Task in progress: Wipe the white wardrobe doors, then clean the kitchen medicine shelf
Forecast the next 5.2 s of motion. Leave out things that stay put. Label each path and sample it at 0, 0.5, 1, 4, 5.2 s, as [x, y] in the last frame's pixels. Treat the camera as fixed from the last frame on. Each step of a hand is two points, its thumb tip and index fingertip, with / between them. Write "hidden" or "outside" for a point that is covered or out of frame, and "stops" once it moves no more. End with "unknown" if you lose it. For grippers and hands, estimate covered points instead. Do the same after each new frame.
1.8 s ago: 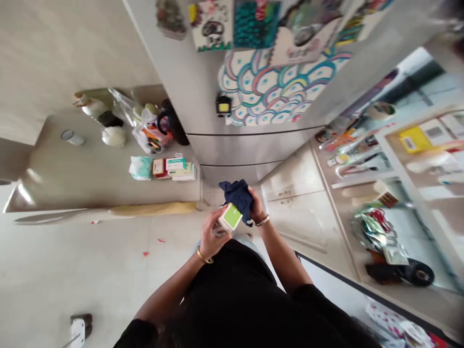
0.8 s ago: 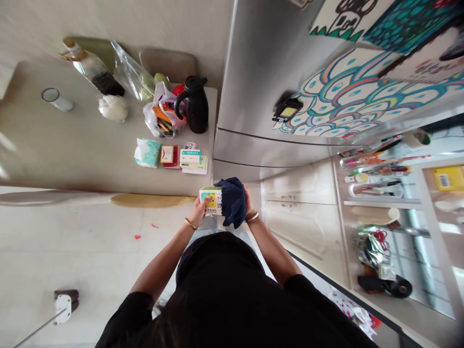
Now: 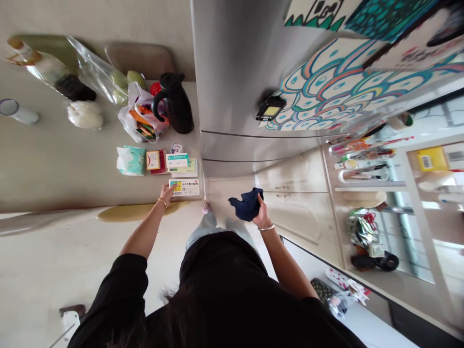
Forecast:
green and white medicine box: [184, 188] [198, 185] [252, 208] hidden hidden
dark navy cloth: [247, 205] [259, 210] [335, 252] [435, 313] outside
right hand: [256, 193]/[249, 195] [268, 199]/[259, 200] [352, 255]/[341, 254] [448, 297]/outside outside

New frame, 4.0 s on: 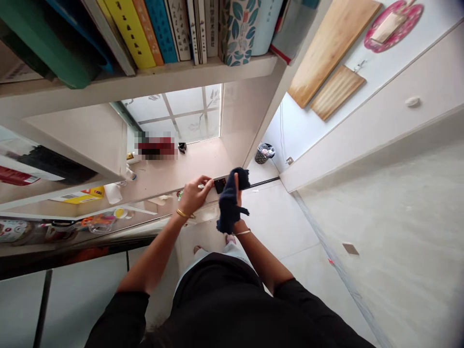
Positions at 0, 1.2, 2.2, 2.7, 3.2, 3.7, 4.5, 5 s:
dark navy cloth: [231, 200] [213, 162] [195, 177] [212, 164] [210, 172] [208, 162] stops
small white flat packet: [202, 185] hidden [154, 195] [160, 209] [165, 228] [164, 234] [167, 239] [169, 241]
small black clip: [183, 147] hidden [157, 176] [167, 193] [172, 207] [169, 214] [171, 218] [173, 220]
left hand: [210, 182]/[211, 183] [182, 152]/[187, 145] [157, 171]/[154, 171] [165, 186]/[165, 188] [172, 199]/[172, 202] [171, 206]/[171, 210] [173, 211]/[172, 214] [174, 213]/[174, 216]
right hand: [215, 195]/[222, 178] [205, 162]/[207, 144] [186, 179]/[180, 164] [208, 153]/[213, 138] [203, 174]/[208, 156] [202, 156]/[202, 141] [202, 151]/[201, 141] [198, 160]/[206, 144]

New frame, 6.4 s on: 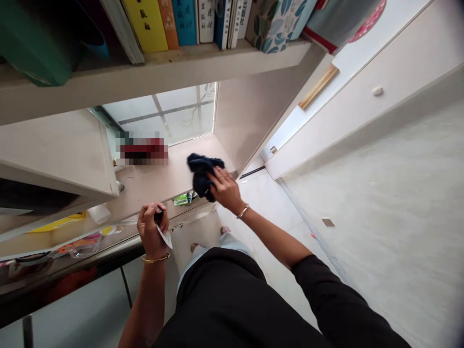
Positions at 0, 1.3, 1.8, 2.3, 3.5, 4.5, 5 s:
dark navy cloth: [204, 174] [211, 151] stops
red portable radio: [144, 151] [142, 153] [168, 203] outside outside outside outside
small white flat packet: [166, 238] hidden hidden hidden outside hidden hidden
left hand: [158, 204]/[159, 214] [137, 160]/[131, 153] [169, 208]/[156, 199] outside outside outside unknown
right hand: [206, 186]/[203, 174] [162, 153]/[159, 136] [185, 185]/[174, 177] [201, 331]/[189, 310] outside outside outside

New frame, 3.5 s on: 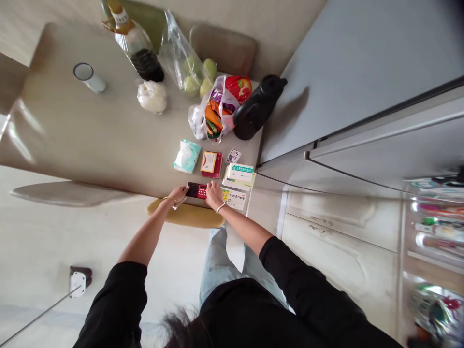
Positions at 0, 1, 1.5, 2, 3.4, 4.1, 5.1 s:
red portable radio: [197, 191] [197, 191] [213, 197] hidden hidden hidden hidden
left hand: [189, 187]/[188, 192] [182, 175]/[181, 174] unknown
right hand: [205, 199]/[208, 186] [207, 200]/[208, 184] [269, 225]/[277, 210] outside outside outside outside

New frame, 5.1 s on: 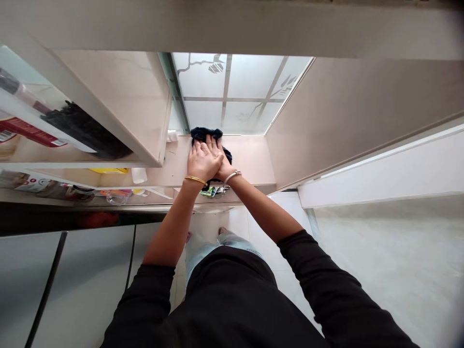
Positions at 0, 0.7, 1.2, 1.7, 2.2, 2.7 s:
dark navy cloth: [209, 144] [243, 153] [202, 145] [247, 151] [256, 171] [260, 148]
left hand: [218, 154]/[201, 143] [259, 176]/[243, 157] [219, 159]/[202, 146] [265, 154]/[255, 139] [271, 185]/[271, 169] [267, 151]/[260, 140]
right hand: [198, 161]/[195, 139] [236, 171]/[235, 154] [200, 169]/[199, 151] [239, 159]/[247, 138] [242, 182]/[250, 165] [237, 160]/[242, 142]

